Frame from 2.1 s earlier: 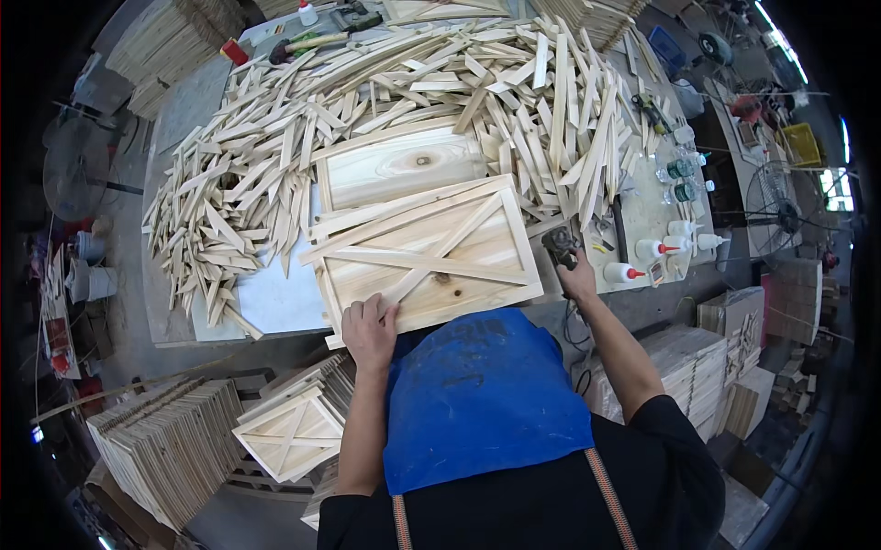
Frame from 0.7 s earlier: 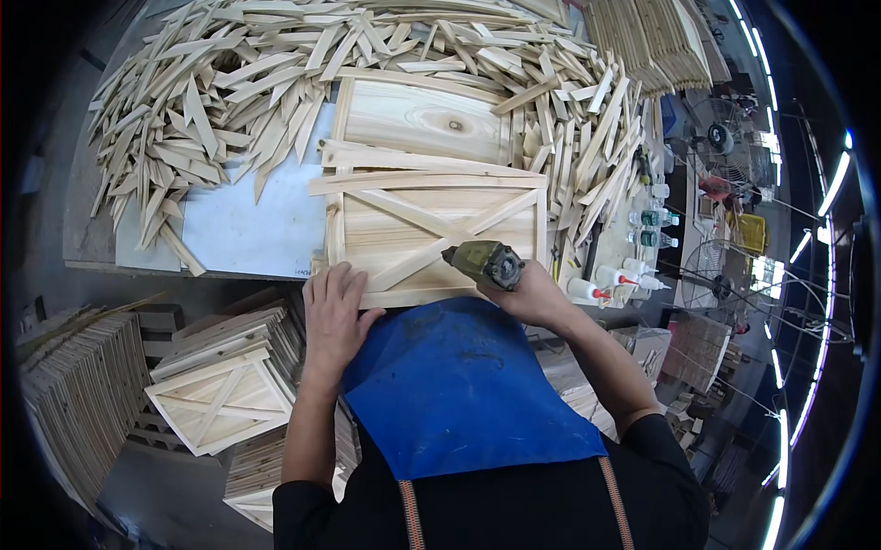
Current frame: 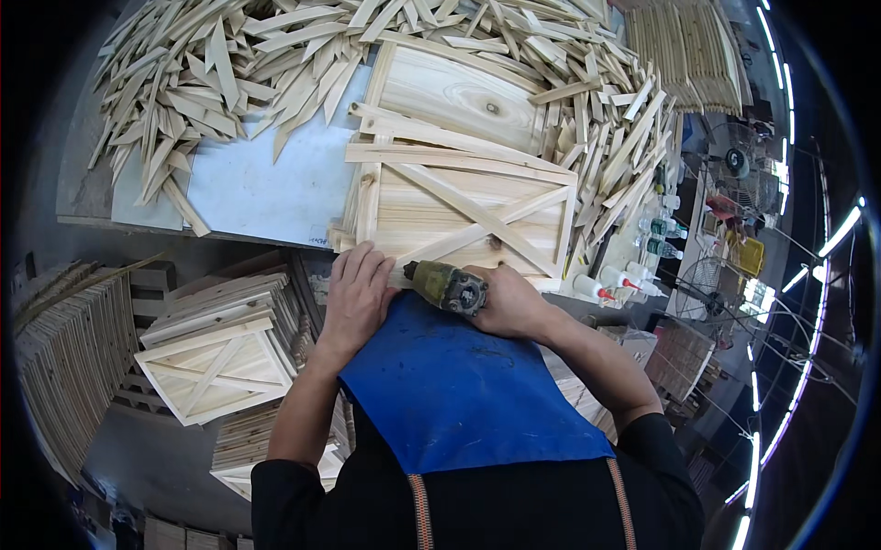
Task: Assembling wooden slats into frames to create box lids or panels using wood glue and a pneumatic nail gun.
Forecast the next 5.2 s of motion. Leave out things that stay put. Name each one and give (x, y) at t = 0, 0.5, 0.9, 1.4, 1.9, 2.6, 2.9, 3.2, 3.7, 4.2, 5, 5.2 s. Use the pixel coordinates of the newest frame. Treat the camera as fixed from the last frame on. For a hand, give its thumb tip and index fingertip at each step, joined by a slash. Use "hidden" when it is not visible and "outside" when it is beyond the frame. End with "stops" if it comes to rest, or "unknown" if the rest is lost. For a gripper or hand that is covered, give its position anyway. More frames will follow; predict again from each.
wooden panel with X brace: (465, 220) (465, 220) (465, 220) (473, 213) (498, 236) (211, 385) (215, 352) (212, 348) (229, 388) stops
pneumatic nail gun: (449, 287) (452, 287) (606, 284) (554, 258) (543, 263) (556, 248) (565, 255) (562, 262) stops
long pointed wooden slat: hidden hidden hidden hidden hidden hidden hidden hidden (606, 197) (619, 231) (489, 218) (488, 218)
left hand: (391, 290)/(391, 260) (393, 291)/(391, 260) (395, 291)/(400, 250) (468, 171)/(476, 140) (465, 204)/(459, 171) (216, 428)/(228, 425) (244, 386)/(236, 386) (197, 356)/(186, 375) (435, 231)/(440, 215) (563, 240)/(558, 223) (423, 225)/(440, 193) (441, 219)/(458, 191)
right hand: (470, 307)/(462, 287) (464, 307)/(464, 288) (575, 295)/(577, 291) (532, 271)/(541, 264) (521, 261)/(540, 238) (540, 239)/(549, 221) (553, 247)/(561, 237) (549, 268)/(557, 262) (573, 237)/(576, 239) (585, 241)/(578, 235) (567, 297)/(556, 282) (580, 284)/(571, 270)

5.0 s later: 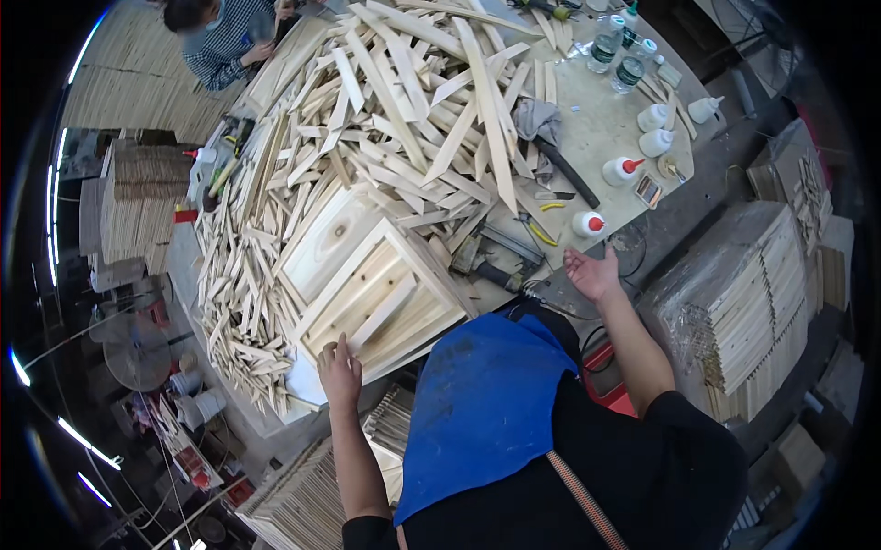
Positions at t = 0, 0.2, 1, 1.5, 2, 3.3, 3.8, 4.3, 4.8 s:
long pointed wooden slat: (377, 319) (366, 329) (359, 335) (306, 332) (331, 316) (335, 317) (336, 317) (336, 317) (332, 331)
white glue bottle with red nozzle: (588, 224) (591, 223) (493, 249) (290, 381) (301, 418) (308, 425) (322, 420) (316, 401) (302, 329)
left hand: (353, 358)/(344, 335) (363, 343)/(351, 323) (386, 324)/(384, 305) (282, 303)/(291, 291) (310, 289)/(322, 282) (312, 286)/(324, 282) (314, 287)/(326, 283) (315, 287)/(328, 284) (315, 299)/(335, 298)
right hand: (604, 239)/(565, 245) (606, 210)/(577, 210) (528, 221)/(503, 222) (330, 373)/(327, 305) (356, 409)/(337, 365) (360, 416)/(341, 372) (366, 413)/(356, 369) (353, 391)/(348, 350) (325, 322)/(328, 281)

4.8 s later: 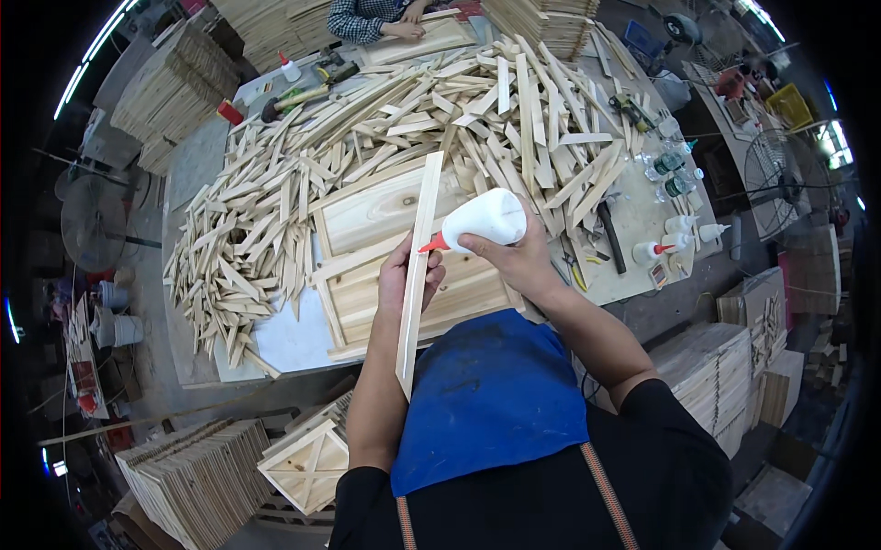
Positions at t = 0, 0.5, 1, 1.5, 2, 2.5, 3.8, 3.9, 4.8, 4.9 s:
long pointed wooden slat: (418, 268) (425, 277) (349, 278) (361, 260) (399, 294) (412, 279) (419, 288) stops
white glue bottle with red nozzle: (482, 221) (531, 153) (614, 220) (608, 283) stops
left hand: (407, 232)/(433, 239) (419, 245)/(440, 247) (336, 251)/(359, 250) (348, 294)/(348, 272) (409, 297)/(418, 278) (430, 275)/(437, 259) (448, 279)/(451, 257) (448, 278)/(451, 257) (438, 286)/(434, 265) (436, 294)/(432, 269)
right hand: (462, 241)/(480, 208) (505, 159)/(524, 142) (627, 216)/(604, 212) (612, 280)/(603, 274) (577, 277)/(560, 287) (497, 273)/(499, 254) (513, 268)/(511, 249) (513, 268)/(511, 249) (513, 276)/(514, 262) (539, 278)/(544, 264)

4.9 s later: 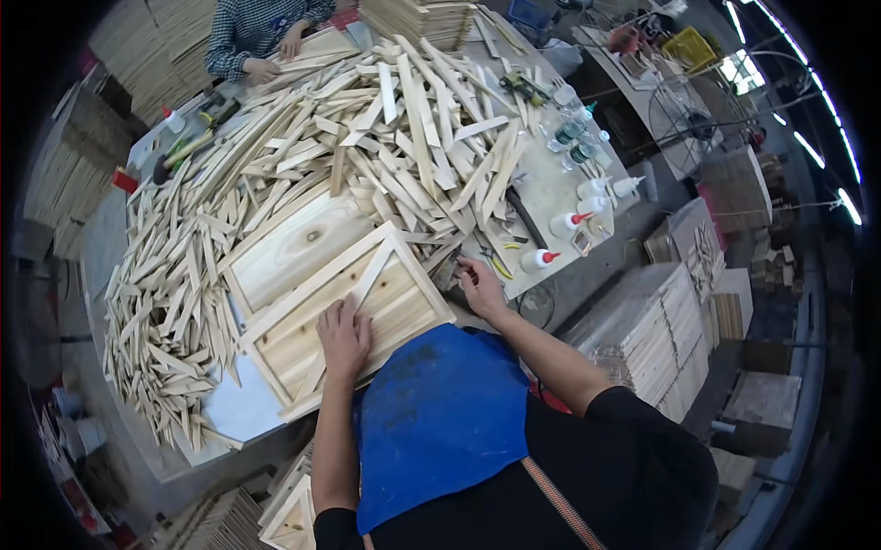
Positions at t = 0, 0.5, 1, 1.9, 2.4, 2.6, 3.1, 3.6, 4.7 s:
pneumatic nail gun: (452, 275) (450, 276) (476, 254) (407, 234) (362, 304) (360, 310) (327, 365) (317, 379) (461, 275)
left hand: (367, 322)/(357, 299) (325, 405)/(300, 377) (318, 404)/(302, 379) (321, 400)/(307, 377) (325, 397)/(309, 375) (326, 397)/(310, 375) (320, 401)/(301, 386) (321, 401)/(306, 388) (319, 383)/(308, 373)
right hand: (466, 278)/(467, 263) (458, 305)/(461, 275) (473, 273)/(479, 261) (416, 254)/(432, 248) (380, 318)/(391, 304) (379, 321)/(392, 309) (355, 373)/(365, 359) (342, 388)/(350, 373) (470, 290)/(479, 268)

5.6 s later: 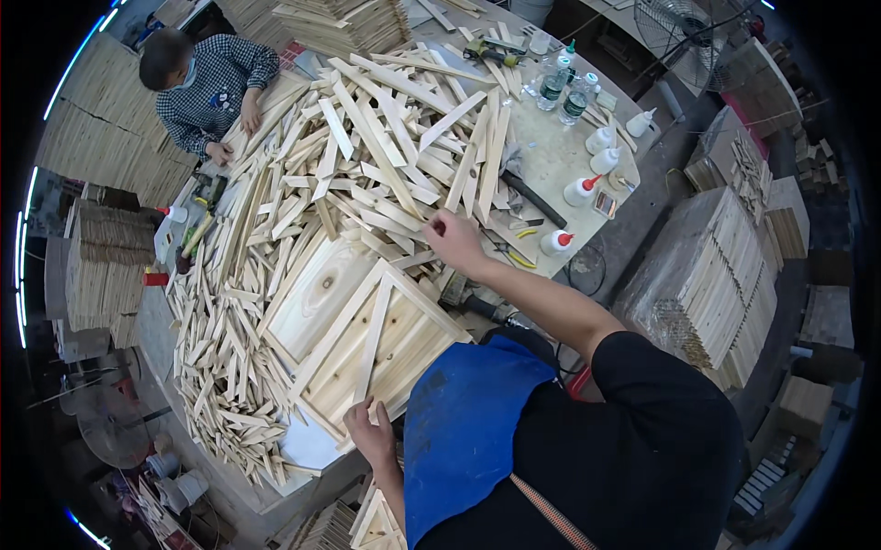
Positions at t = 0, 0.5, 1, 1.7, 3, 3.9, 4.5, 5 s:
white glue bottle with red nozzle: (556, 242) (556, 242) (556, 242) (556, 242) (562, 243) (541, 303) (528, 294) (519, 297)
short wooden slat with knot: hidden hidden hidden (388, 339) (405, 361) (389, 355) (404, 353) (408, 351)
long yellowish wooden slat: (377, 148) (366, 141) (353, 167) (365, 174) stops
left hand: (380, 405)/(370, 399) (403, 401)/(396, 396) (412, 397)/(406, 391) (384, 340)/(384, 329) (425, 358)/(423, 337) (392, 370)/(384, 356) (422, 358)/(423, 340) (423, 354)/(424, 339)
right hand: (425, 231)/(432, 224) (405, 205)/(405, 191) (400, 226)/(402, 220) (426, 334)/(429, 340) (571, 234)/(549, 235) (556, 298)/(528, 303) (542, 287)/(517, 295) (532, 293)/(512, 286)

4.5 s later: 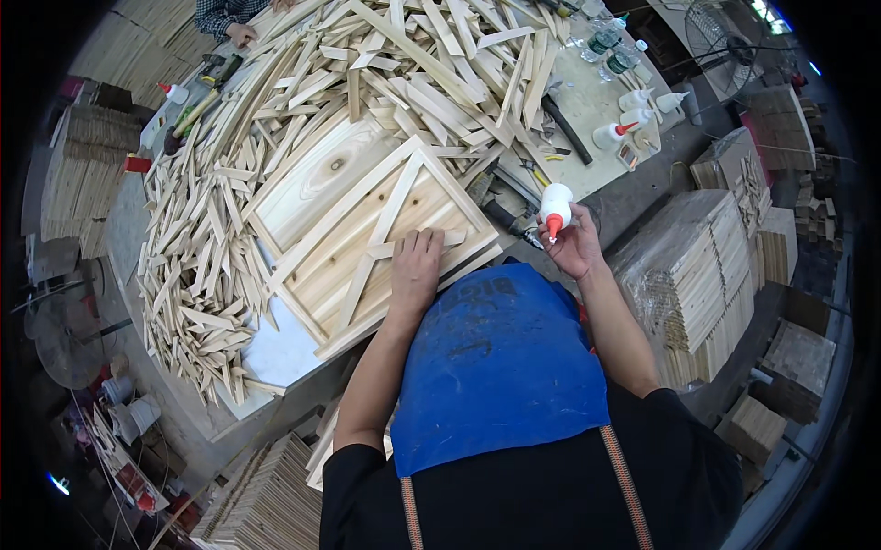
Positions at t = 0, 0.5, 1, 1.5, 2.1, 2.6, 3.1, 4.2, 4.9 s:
white glue bottle with red nozzle: (556, 208) (555, 203) (559, 208) (570, 200) (516, 233) (512, 236) (508, 246) (587, 167) (574, 179)
short wooden slat with knot: (416, 245) (420, 243) (421, 239) (416, 237) (420, 225) (426, 228) (432, 225) (414, 245) (428, 242)
left hand: (436, 253)/(440, 233) (436, 248)/(440, 232) (428, 243)/(433, 224) (434, 246)/(443, 225) (406, 218)/(421, 203) (409, 219)/(428, 206) (415, 215)/(431, 199) (399, 238)/(418, 227) (414, 254)/(422, 233)
right hand: (573, 202)/(542, 209) (568, 201)/(542, 196) (570, 207)/(544, 200) (572, 207)/(562, 190) (493, 264)/(505, 210) (487, 268)/(503, 217) (486, 274)/(500, 224) (593, 157)/(578, 159) (573, 193)/(555, 190)

